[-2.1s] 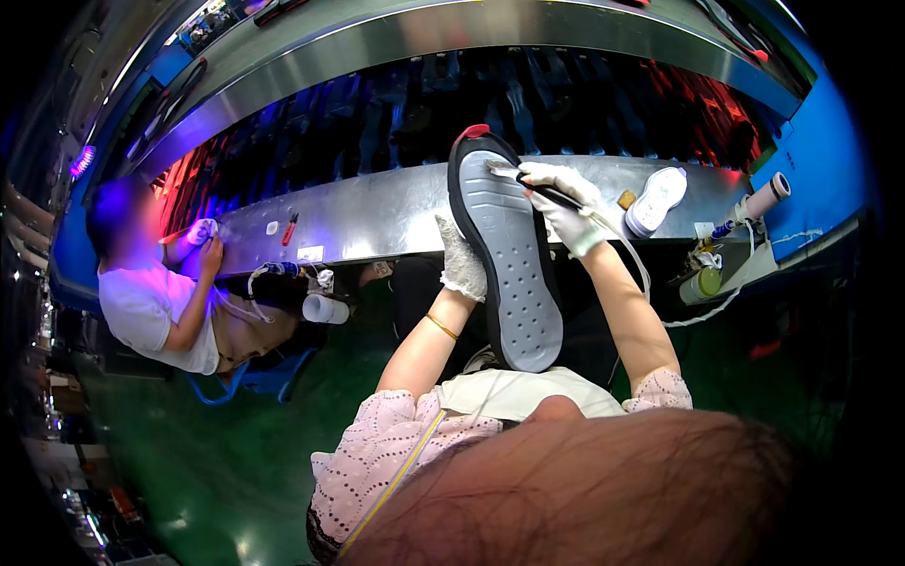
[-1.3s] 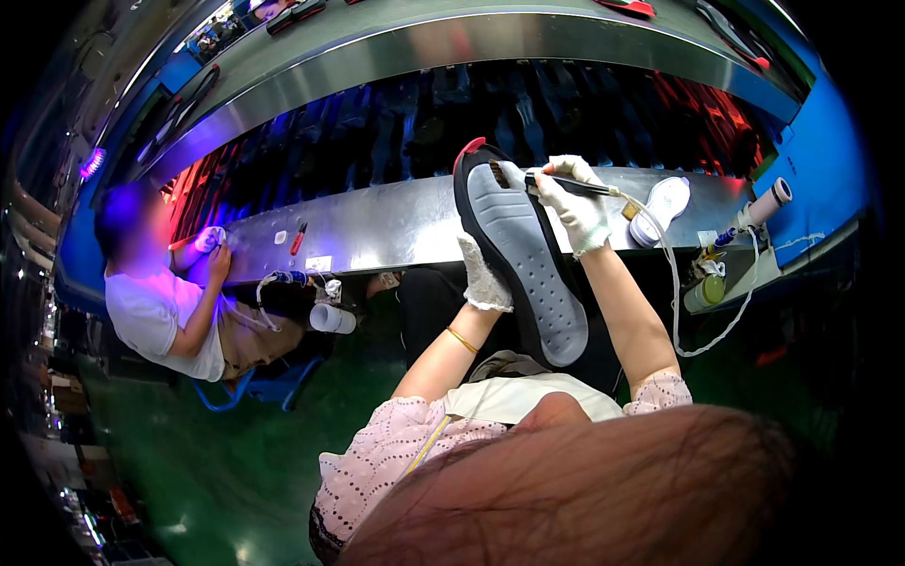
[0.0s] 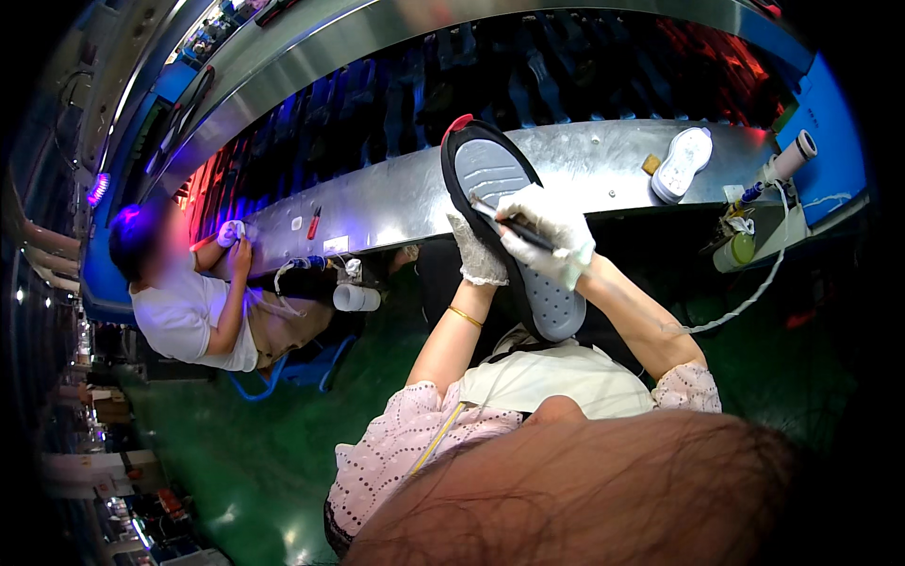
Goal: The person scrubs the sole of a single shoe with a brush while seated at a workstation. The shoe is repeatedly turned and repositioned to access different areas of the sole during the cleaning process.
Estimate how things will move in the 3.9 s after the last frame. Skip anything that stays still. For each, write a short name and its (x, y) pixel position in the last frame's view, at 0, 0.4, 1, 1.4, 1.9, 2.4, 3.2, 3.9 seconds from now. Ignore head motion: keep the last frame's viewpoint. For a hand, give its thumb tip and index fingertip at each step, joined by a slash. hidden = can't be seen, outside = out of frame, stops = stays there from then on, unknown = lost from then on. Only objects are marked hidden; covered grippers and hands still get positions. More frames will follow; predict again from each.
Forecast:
gray and black shoe sole with red toe tip: (512, 229) (503, 230) (505, 218) (497, 209) (476, 188) (461, 176) (507, 206) (484, 191)
black-handled brush with attached hose: (516, 226) (523, 252) (555, 244) (542, 233) (543, 236) (537, 261) (552, 223) (553, 225)
left hand: (442, 213)/(484, 188) (431, 210)/(472, 184) (468, 226)/(504, 212) (459, 217)/(499, 203) (436, 204)/(496, 159) (422, 209)/(490, 153) (466, 209)/(512, 204) (440, 195)/(490, 169)
right hand: (508, 232)/(505, 216) (515, 251)/(516, 237) (538, 246)/(540, 237) (525, 236)/(529, 223) (527, 238)/(530, 228) (526, 270)/(529, 259) (529, 221)/(532, 215) (529, 232)/(532, 226)

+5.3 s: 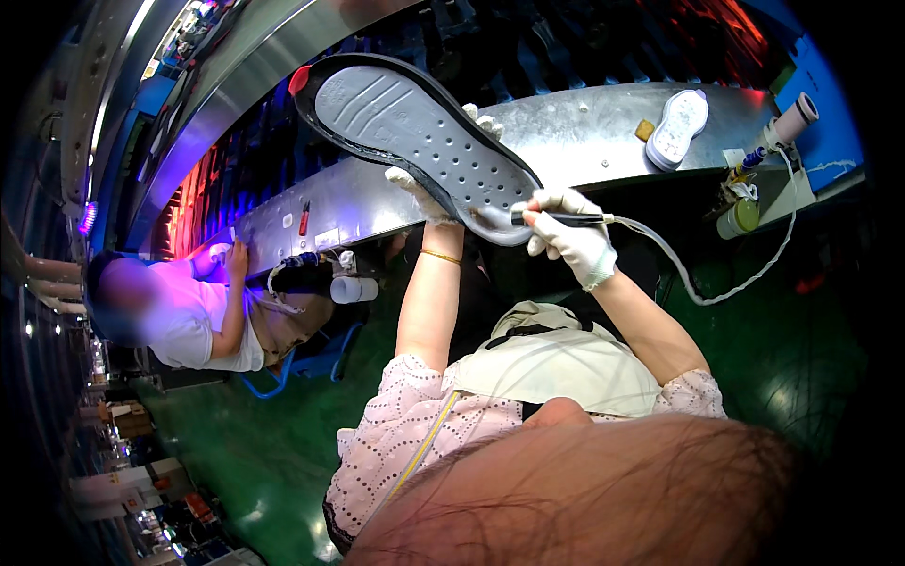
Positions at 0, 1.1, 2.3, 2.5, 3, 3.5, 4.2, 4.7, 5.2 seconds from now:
gray and black shoe sole with red toe tip: (420, 146) (461, 120) (493, 136) (489, 137) (494, 144) (491, 140) (478, 131) (452, 122) (423, 137)
black-handled brush with attached hose: (543, 218) (550, 221) (549, 205) (554, 185) (563, 175) (554, 162) (541, 187) (550, 208) (538, 197)
left hand: (387, 185)/(454, 109) (407, 147)/(474, 115) (482, 111)/(498, 116) (479, 113)/(495, 118) (477, 125)/(489, 125) (471, 120)/(492, 123) (453, 117)/(476, 116) (422, 133)/(447, 119) (388, 164)/(432, 123)
right hand: (529, 216)/(530, 211) (534, 237)/(533, 228) (537, 222)/(534, 215) (542, 207)/(540, 201) (551, 191)/(545, 180) (551, 179)/(545, 171) (540, 202)/(534, 200) (537, 222)/(531, 218) (524, 208)/(521, 205)

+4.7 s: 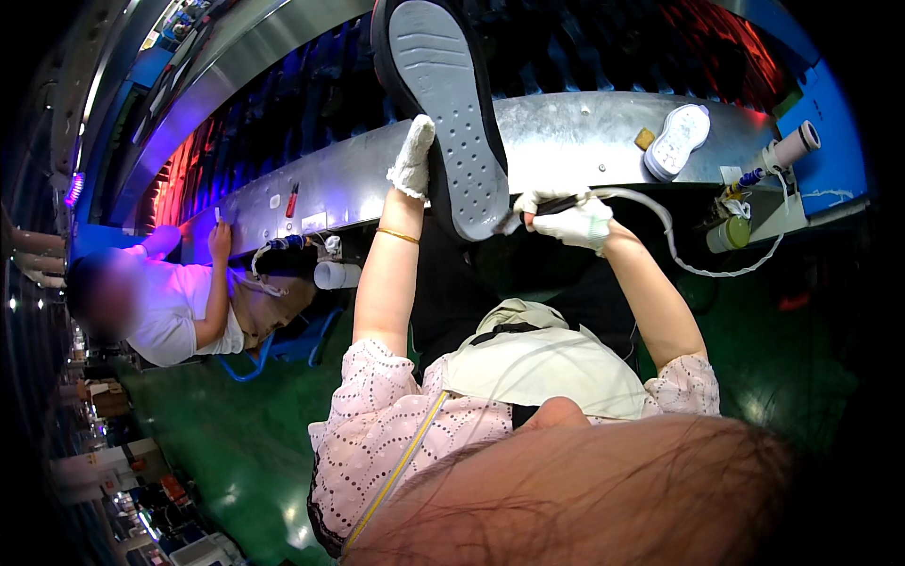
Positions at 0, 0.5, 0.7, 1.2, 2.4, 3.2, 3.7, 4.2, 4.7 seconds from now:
gray and black shoe sole with red toe tip: (452, 113) (421, 127) (422, 138) (431, 133) (514, 199) (494, 185) (479, 185) (494, 214) (496, 222)
black-handled brush with attached hose: (546, 208) (534, 196) (527, 218) (516, 188) (545, 117) (514, 208) (532, 230) (544, 234) (541, 258)
left hand: (422, 122)/(447, 110) (383, 151)/(431, 112) (387, 154)/(432, 118) (409, 156)/(440, 127) (461, 175)/(501, 166) (443, 172)/(485, 159) (430, 171)/(468, 148) (445, 172)/(489, 163) (456, 195)/(511, 189)
right hand: (531, 222)/(525, 217) (520, 206)/(516, 203) (508, 216)/(505, 213) (501, 181)/(499, 179) (522, 119)/(528, 109) (503, 210)/(501, 193) (512, 235)/(510, 222) (528, 235)/(528, 228) (530, 260)/(530, 251)

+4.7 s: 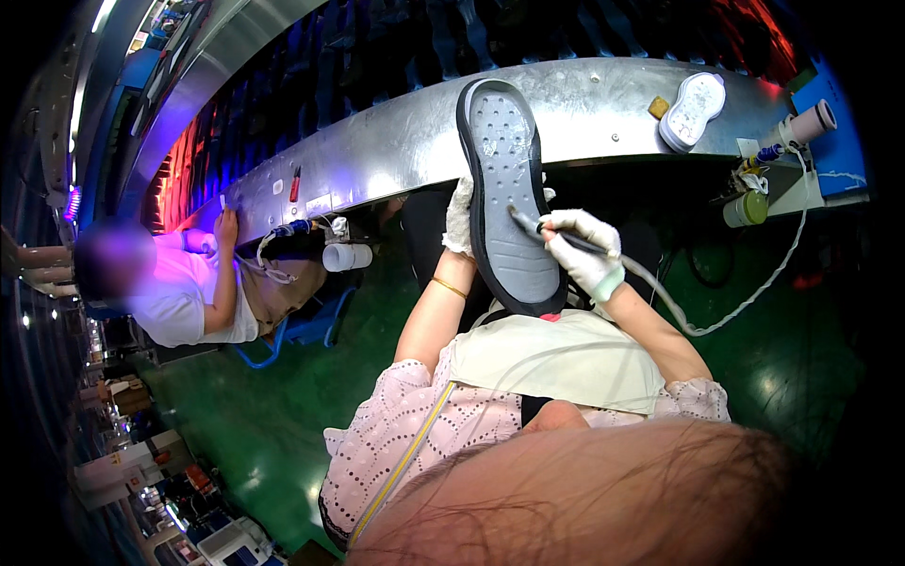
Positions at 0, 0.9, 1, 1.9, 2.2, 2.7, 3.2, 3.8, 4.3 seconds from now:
gray and black shoe sole with red toe tip: (509, 198) (459, 115) (457, 119) (474, 202) (481, 163) (503, 160) (487, 118) (469, 89) (458, 94)
black-handled brush with attached hose: (557, 235) (515, 230) (532, 212) (535, 198) (544, 199) (535, 210) (536, 199) (511, 226) (536, 201)
left hand: (465, 172)/(523, 162) (397, 121)/(462, 84) (396, 117)/(474, 85) (422, 206)/(481, 180) (421, 175)/(469, 155) (448, 196)/(495, 174) (430, 178)/(468, 147) (412, 172)/(450, 136) (405, 169)/(441, 134)
right hand: (545, 237)/(546, 228) (502, 228)/(504, 222) (508, 217)/(511, 214) (517, 193)/(522, 198) (528, 192)/(532, 194) (519, 206)/(524, 205) (512, 205)/(514, 200) (504, 217)/(505, 212) (517, 201)/(516, 197)

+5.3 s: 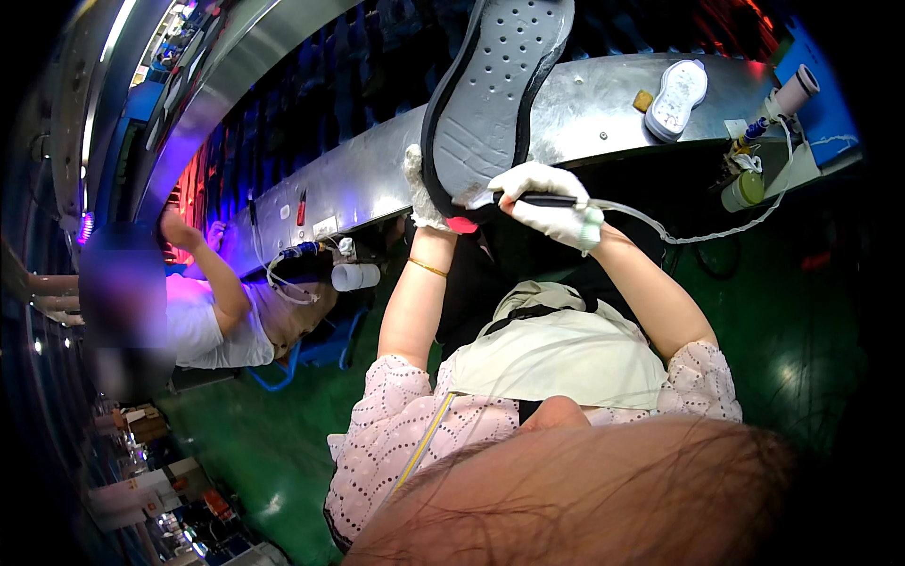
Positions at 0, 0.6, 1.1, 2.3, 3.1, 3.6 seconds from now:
gray and black shoe sole with red toe tip: (491, 102) (529, 145) (527, 164) (502, 138) stops
black-handled brush with attached hose: (523, 198) (522, 189) (557, 178) (542, 173) (537, 142) (574, 101)
left hand: (407, 152)/(447, 127) (449, 136)/(483, 135) (461, 146)/(493, 142) (441, 178)/(488, 154) (459, 180)/(489, 156) (437, 186)/(496, 154)
right hand: (511, 213)/(511, 205) (515, 209)/(507, 200) (550, 200)/(540, 191) (510, 179)/(512, 178) (508, 144)/(509, 140) (559, 114)/(559, 102)

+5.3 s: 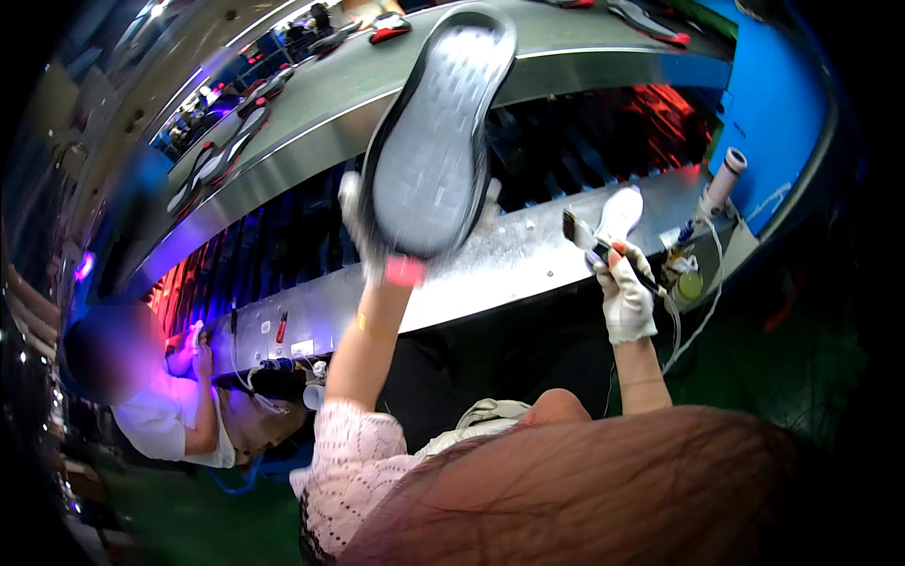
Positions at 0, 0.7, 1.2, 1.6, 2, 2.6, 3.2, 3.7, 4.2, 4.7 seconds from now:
gray and black shoe sole with red toe tip: (431, 141) (240, 132) hidden hidden hidden hidden hidden hidden hidden hidden
black-handled brush with attached hose: (602, 250) (565, 255) (557, 267) (541, 272) (550, 272) (545, 288) (515, 303) (474, 301) (485, 286) (498, 295)
gray and black shoe sole with red toe tip: hidden hidden (232, 153) (291, 146) (452, 287) (468, 289) (455, 327) (470, 336) (468, 334) (465, 327)
left hand: (356, 174)/(436, 140) (251, 144)/(243, 146) (228, 156)/(224, 155) (298, 211)/(260, 201) (450, 323)/(422, 307) (472, 297)/(457, 305) (397, 310)/(445, 287) (407, 306)/(449, 287) (407, 302)/(448, 284) (400, 311)/(442, 282)
right hand: (607, 254)/(607, 242) (574, 264)/(575, 253) (564, 270)/(565, 260) (544, 274)/(545, 263) (556, 273)/(557, 264) (544, 298)/(546, 285) (515, 300)/(516, 289) (472, 308)/(466, 298) (476, 295)/(474, 283) (492, 305)/(492, 293)

